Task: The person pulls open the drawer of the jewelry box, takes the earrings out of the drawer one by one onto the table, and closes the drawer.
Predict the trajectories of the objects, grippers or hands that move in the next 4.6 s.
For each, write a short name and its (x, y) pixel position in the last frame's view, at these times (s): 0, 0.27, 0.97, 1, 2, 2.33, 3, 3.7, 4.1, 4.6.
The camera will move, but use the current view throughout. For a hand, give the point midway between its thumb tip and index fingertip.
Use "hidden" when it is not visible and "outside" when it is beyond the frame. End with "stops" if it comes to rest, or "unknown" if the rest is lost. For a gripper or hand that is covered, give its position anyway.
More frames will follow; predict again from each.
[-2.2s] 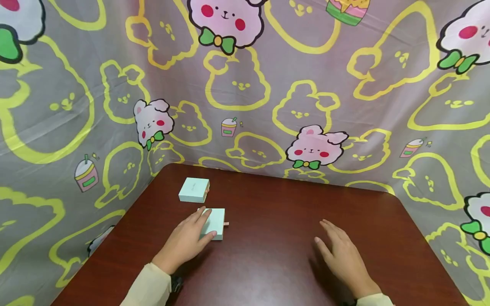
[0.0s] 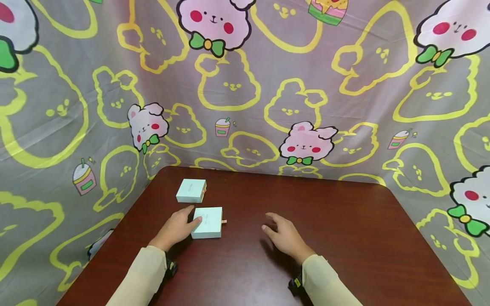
mint green jewelry box with sliding drawer: (207, 222) (207, 222) (207, 222) (207, 222) (213, 224) (216, 225) (224, 228) (229, 229) (232, 230) (236, 230)
left hand: (196, 212) (196, 211) (199, 210) (199, 210) (205, 213) (208, 214) (217, 216) (222, 217) (225, 217) (228, 219)
right hand: (264, 220) (259, 221) (249, 220) (248, 220) (244, 223) (244, 223) (249, 224) stops

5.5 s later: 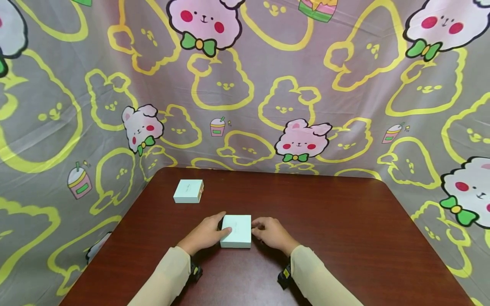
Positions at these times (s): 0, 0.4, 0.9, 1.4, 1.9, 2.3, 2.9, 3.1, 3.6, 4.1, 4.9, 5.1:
mint green jewelry box with sliding drawer: (237, 230) (238, 231) (243, 233) (249, 236) (253, 237) (257, 239) (262, 242) (264, 243) (268, 245) (271, 247) stops
left hand: (228, 221) (230, 221) (235, 223) (240, 226) (245, 226) (248, 227) (253, 230) (255, 231) (259, 233) (263, 235) (263, 242) (261, 244)
right hand: (250, 229) (253, 229) (258, 230) (265, 232) (268, 233) (271, 234) (276, 237) (278, 238) (282, 240) (285, 241) (287, 246) (287, 247)

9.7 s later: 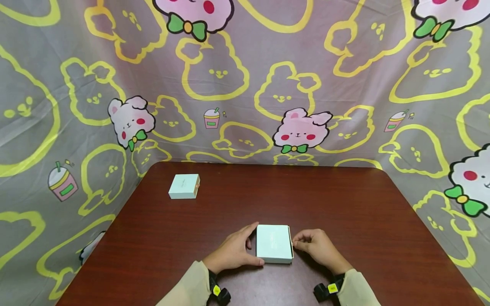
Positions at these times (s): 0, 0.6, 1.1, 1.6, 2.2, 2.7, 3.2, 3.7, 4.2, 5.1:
right hand: (293, 245) (294, 246) (295, 245) (297, 245) (298, 245) (301, 246) (303, 246) (305, 246) (308, 246) (311, 245)

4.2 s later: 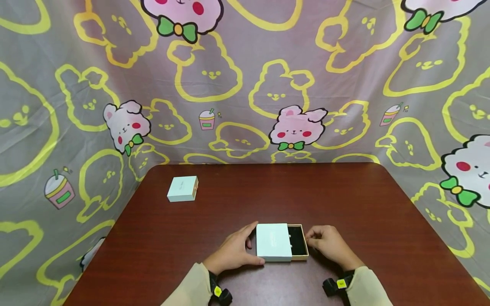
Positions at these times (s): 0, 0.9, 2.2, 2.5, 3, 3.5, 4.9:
right hand: (306, 243) (310, 242) (315, 243) (315, 243) (315, 243) (315, 243) (317, 232)

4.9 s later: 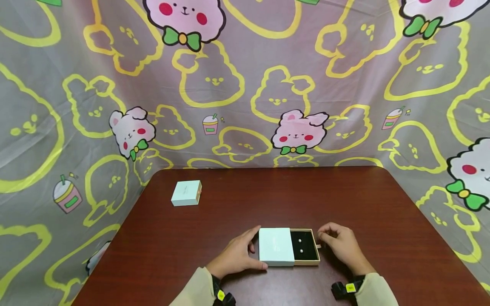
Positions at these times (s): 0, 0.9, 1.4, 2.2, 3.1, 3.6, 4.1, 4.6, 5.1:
right hand: (319, 235) (314, 229) (311, 230) (304, 233) (301, 234) (300, 235) (297, 237) (295, 240) (294, 243)

